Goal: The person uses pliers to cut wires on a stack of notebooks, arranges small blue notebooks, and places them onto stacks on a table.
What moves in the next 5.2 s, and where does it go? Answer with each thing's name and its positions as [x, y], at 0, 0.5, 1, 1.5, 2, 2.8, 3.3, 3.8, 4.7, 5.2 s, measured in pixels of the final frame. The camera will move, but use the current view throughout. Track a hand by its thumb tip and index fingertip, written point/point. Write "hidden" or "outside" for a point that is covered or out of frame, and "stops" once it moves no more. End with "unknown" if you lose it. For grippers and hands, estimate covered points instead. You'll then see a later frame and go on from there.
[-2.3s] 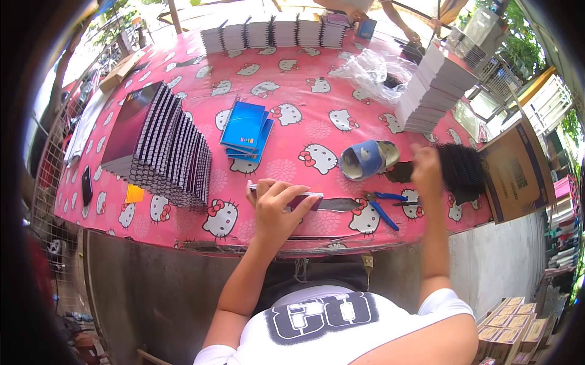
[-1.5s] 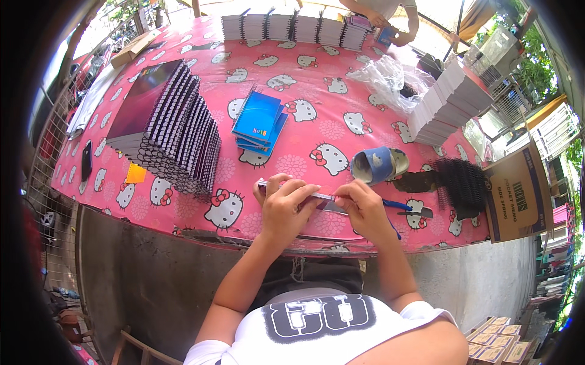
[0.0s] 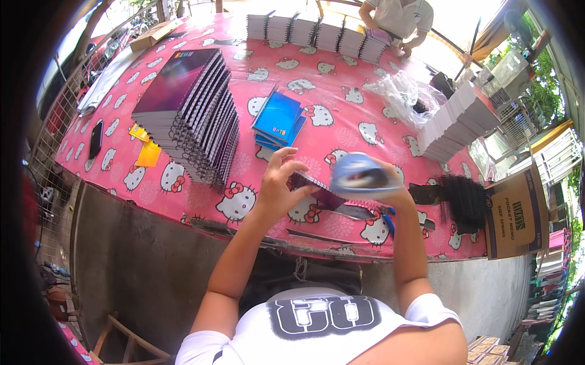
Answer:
purple spiral notebook: [316, 191] [316, 184] [306, 158] [313, 173] [296, 155] [179, 74] stops
blue slide sandal: [366, 177] [326, 152] [405, 168] stops
blue-handled pliers: [388, 217] [388, 217] [388, 217] [339, 213] [353, 208] [357, 211] [357, 211] [357, 211] [350, 203] [352, 198]
stack of small blue notebooks: [278, 119] [278, 119] [278, 119] [278, 119] [278, 119] [278, 119] [286, 135] [289, 179] [281, 204] [284, 205]
left hand: [314, 188]/[306, 169] [292, 176]/[289, 155] [315, 189]/[309, 182] [314, 198]/[308, 192] [253, 152]/[240, 149] [296, 155]/[294, 142] [272, 136]/[263, 131] [291, 198]/[250, 164] [270, 221]/[265, 212] [280, 224]/[275, 215]
right hand: [351, 188]/[351, 168] [345, 164]/[342, 150] [389, 219]/[403, 198] [334, 226]/[342, 203] [358, 205]/[350, 206] [291, 97]/[304, 104] [292, 131]/[301, 117] [302, 200]/[314, 150] [333, 213]/[341, 196] [325, 209]/[338, 192]

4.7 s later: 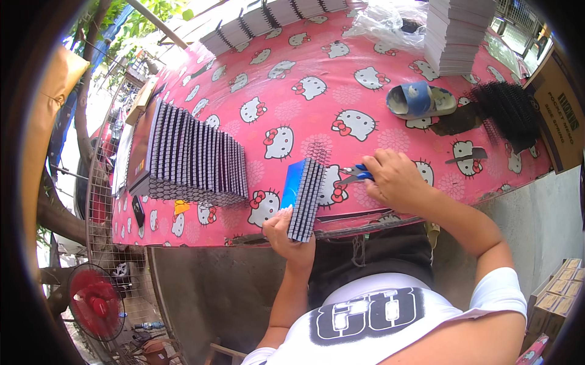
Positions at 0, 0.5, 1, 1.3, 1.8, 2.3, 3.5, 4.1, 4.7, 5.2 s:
blue-handled pliers: [359, 172] [356, 167] [360, 164] [357, 160] [361, 159] [356, 162] [354, 153] [390, 159] [402, 170] [402, 170]
stack of small blue notebooks: [303, 196] [306, 196] [308, 195] [309, 193] [309, 193] [309, 194] [309, 194] [281, 201] [287, 196] [290, 199]
left hand: [301, 216]/[289, 210] [311, 215]/[299, 210] [311, 216]/[302, 211] [310, 217]/[303, 210] [313, 215]/[305, 210] [316, 214]/[307, 209] [318, 214]/[309, 210] [287, 219]/[273, 216] [309, 225]/[295, 219] [310, 227]/[300, 222]
right hand: [365, 183]/[366, 161] [352, 183]/[360, 158] [357, 177]/[378, 159] [351, 174]/[367, 144] [355, 173]/[373, 151] [351, 175]/[373, 159] [347, 166]/[365, 137] [375, 173]/[379, 120] [286, 75]/[284, 53] [345, 9]/[351, 11]

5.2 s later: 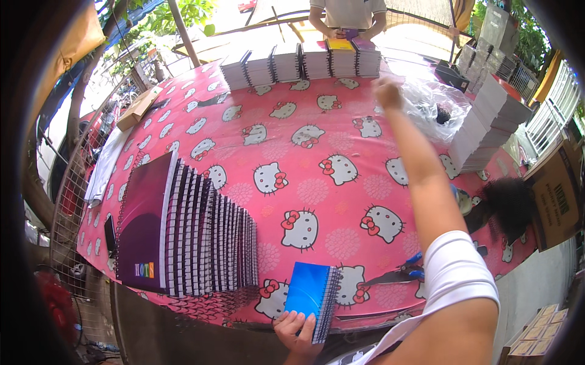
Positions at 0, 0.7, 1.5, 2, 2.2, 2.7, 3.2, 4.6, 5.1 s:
blue-handled pliers: [412, 268] [412, 268] [412, 268] [415, 264] [386, 264] [367, 259] [370, 259] [374, 257] [374, 255]
left hand: [323, 319]/[315, 317] [316, 313]/[305, 310] [318, 312]/[308, 311] [311, 309]/[305, 307] [314, 306]/[308, 303] [317, 306]/[312, 302] [316, 306]/[313, 301] [321, 307]/[318, 299] [325, 308]/[320, 299]
right hand: [384, 79]/[388, 82] [422, 137]/[419, 127] [440, 87]/[443, 81] [418, 278]/[422, 247] [393, 276]/[394, 256] [368, 271]/[371, 253] [369, 274]/[375, 252] [372, 267]/[375, 241] [373, 269]/[379, 248]

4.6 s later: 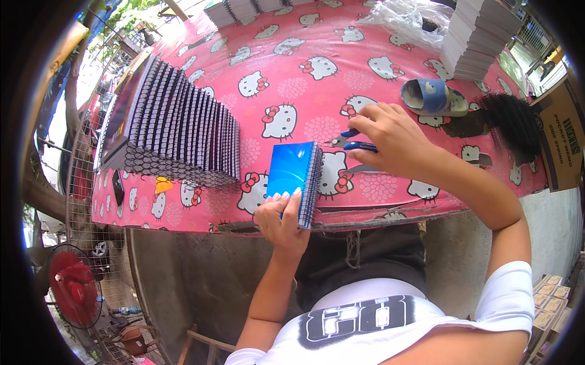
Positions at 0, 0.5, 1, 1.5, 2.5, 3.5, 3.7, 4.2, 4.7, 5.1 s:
blue-handled pliers: [352, 141] [351, 138] [348, 139] [351, 146] [435, 157] stops
stack of small blue notebooks: [293, 179] [295, 179] [296, 179] [296, 179] [298, 168] [296, 164] [297, 150] [310, 161] [312, 169] [326, 170]
left hand: [304, 202]/[297, 191] [308, 204]/[300, 190] [309, 203]/[300, 190] [308, 204]/[302, 190] [311, 185]/[266, 166] [297, 158]/[281, 141] [282, 149]/[271, 137] [252, 181]/[251, 171] [248, 191]/[234, 172] [293, 180]/[273, 166]
right hand: [352, 152]/[351, 122] [352, 152]/[358, 132] [350, 148]/[356, 128] [347, 155]/[356, 138] [364, 184]/[356, 154] [324, 174]/[308, 161] [361, 159]/[357, 134] [354, 141]/[361, 122] [351, 150]/[364, 129] [350, 155]/[356, 141]

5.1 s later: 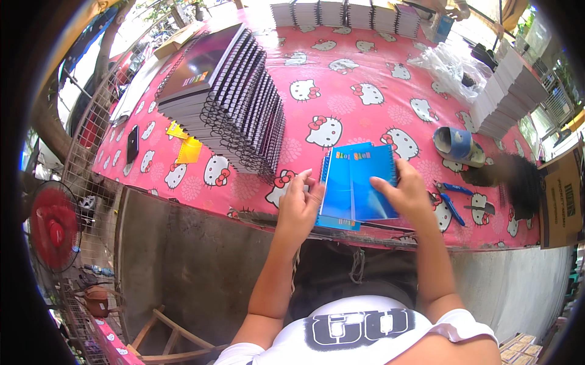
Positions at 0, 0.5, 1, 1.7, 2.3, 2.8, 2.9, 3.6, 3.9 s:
stack of small blue notebooks: [356, 185] [337, 185] [331, 187] [338, 184] [336, 166] [338, 165] [337, 161] stops
left hand: [324, 187]/[307, 169] [306, 184]/[299, 173] [337, 184]/[319, 166] [344, 194]/[322, 153] [346, 180]/[320, 146] [343, 179]/[322, 152] [339, 178]/[319, 150] stops
right hand: [381, 177]/[388, 166] [355, 178]/[361, 153] [343, 191]/[361, 167] [353, 190]/[363, 153] [340, 185]/[358, 147] [342, 183]/[357, 152] [344, 184]/[358, 153] [359, 176]/[375, 160] [362, 173]/[376, 158]

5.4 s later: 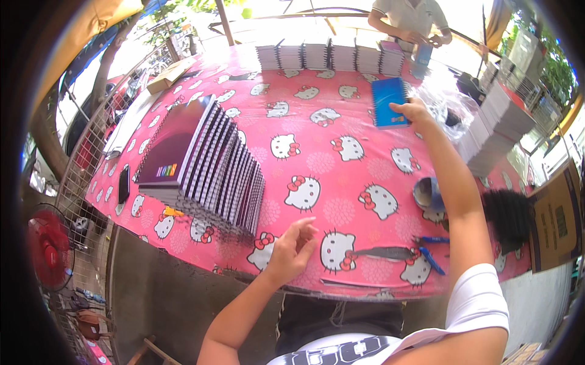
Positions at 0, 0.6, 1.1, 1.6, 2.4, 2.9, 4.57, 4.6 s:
blue-handled pliers: [428, 249] [428, 249] [428, 249] [428, 249] [421, 247] [376, 203] [231, 186] [233, 187]
left hand: [314, 244]/[311, 220] [309, 252]/[296, 220] [308, 244]/[297, 216] [306, 243]/[297, 214] [148, 290]/[126, 218] [154, 196]/[177, 162] [184, 206]/[175, 214] [176, 211]/[166, 218]
right hand: [386, 106]/[389, 105] [385, 105]/[394, 102] [367, 226]/[326, 224] outside [411, 261]/[427, 230] [375, 215]/[375, 193] [227, 206]/[265, 174] [234, 208]/[270, 176]

